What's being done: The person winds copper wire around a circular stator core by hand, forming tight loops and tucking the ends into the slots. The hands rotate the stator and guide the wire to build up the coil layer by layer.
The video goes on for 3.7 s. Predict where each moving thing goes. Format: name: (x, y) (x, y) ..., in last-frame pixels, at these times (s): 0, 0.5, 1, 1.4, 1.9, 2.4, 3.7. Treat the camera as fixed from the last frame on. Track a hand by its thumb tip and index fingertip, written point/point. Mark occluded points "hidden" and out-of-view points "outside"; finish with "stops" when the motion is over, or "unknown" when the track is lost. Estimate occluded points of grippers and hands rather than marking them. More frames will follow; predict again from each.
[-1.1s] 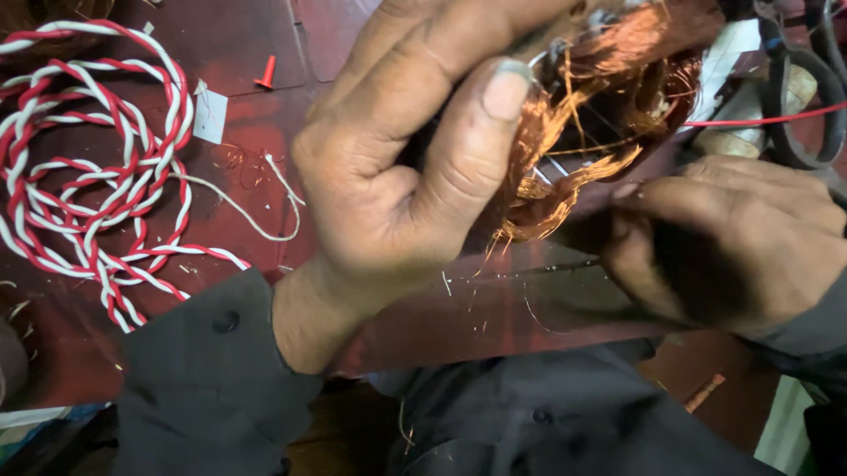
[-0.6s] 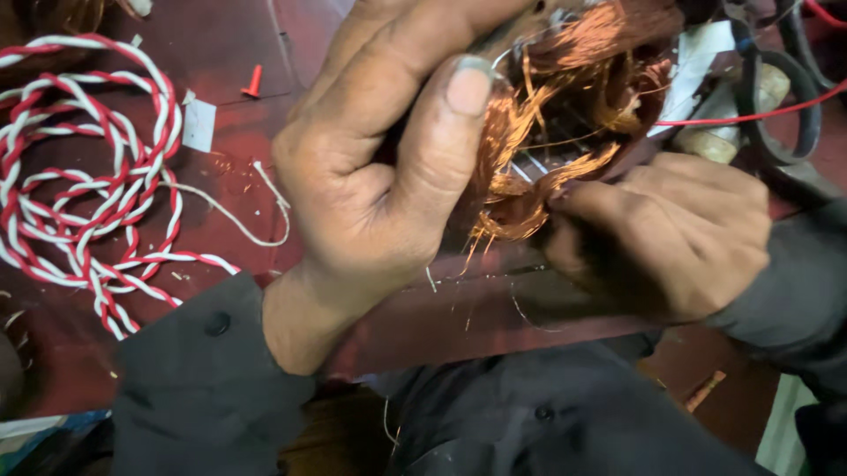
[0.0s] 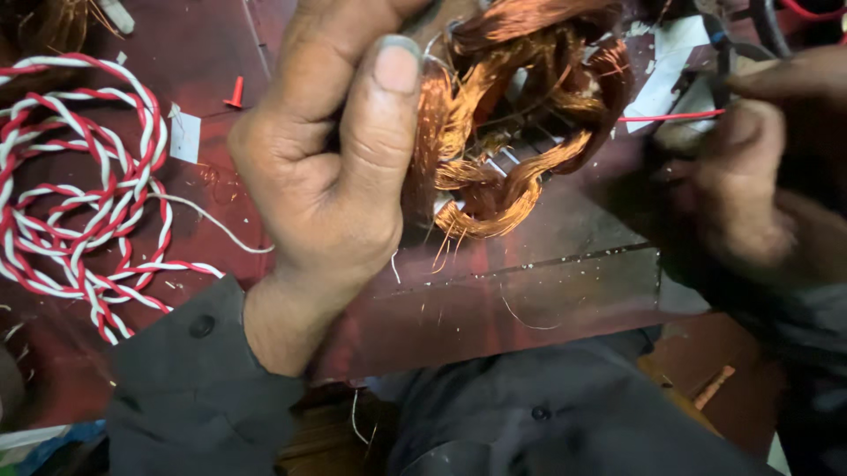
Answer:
stator core with copper windings: (513, 103) (506, 104) (498, 97) (492, 100) (503, 103) stops
left hand: (400, 55)/(412, 26) (388, 55)/(406, 40) (384, 52)/(401, 40) (381, 57)/(402, 41) (384, 54)/(404, 33) (381, 52)/(400, 25) (392, 69)/(417, 68)
right hand: (692, 152)/(721, 118) (660, 122)/(665, 102) (691, 175)/(694, 146) (700, 216)/(718, 171) (658, 259)/(680, 202) (624, 264)/(637, 209) (543, 258)/(532, 232)

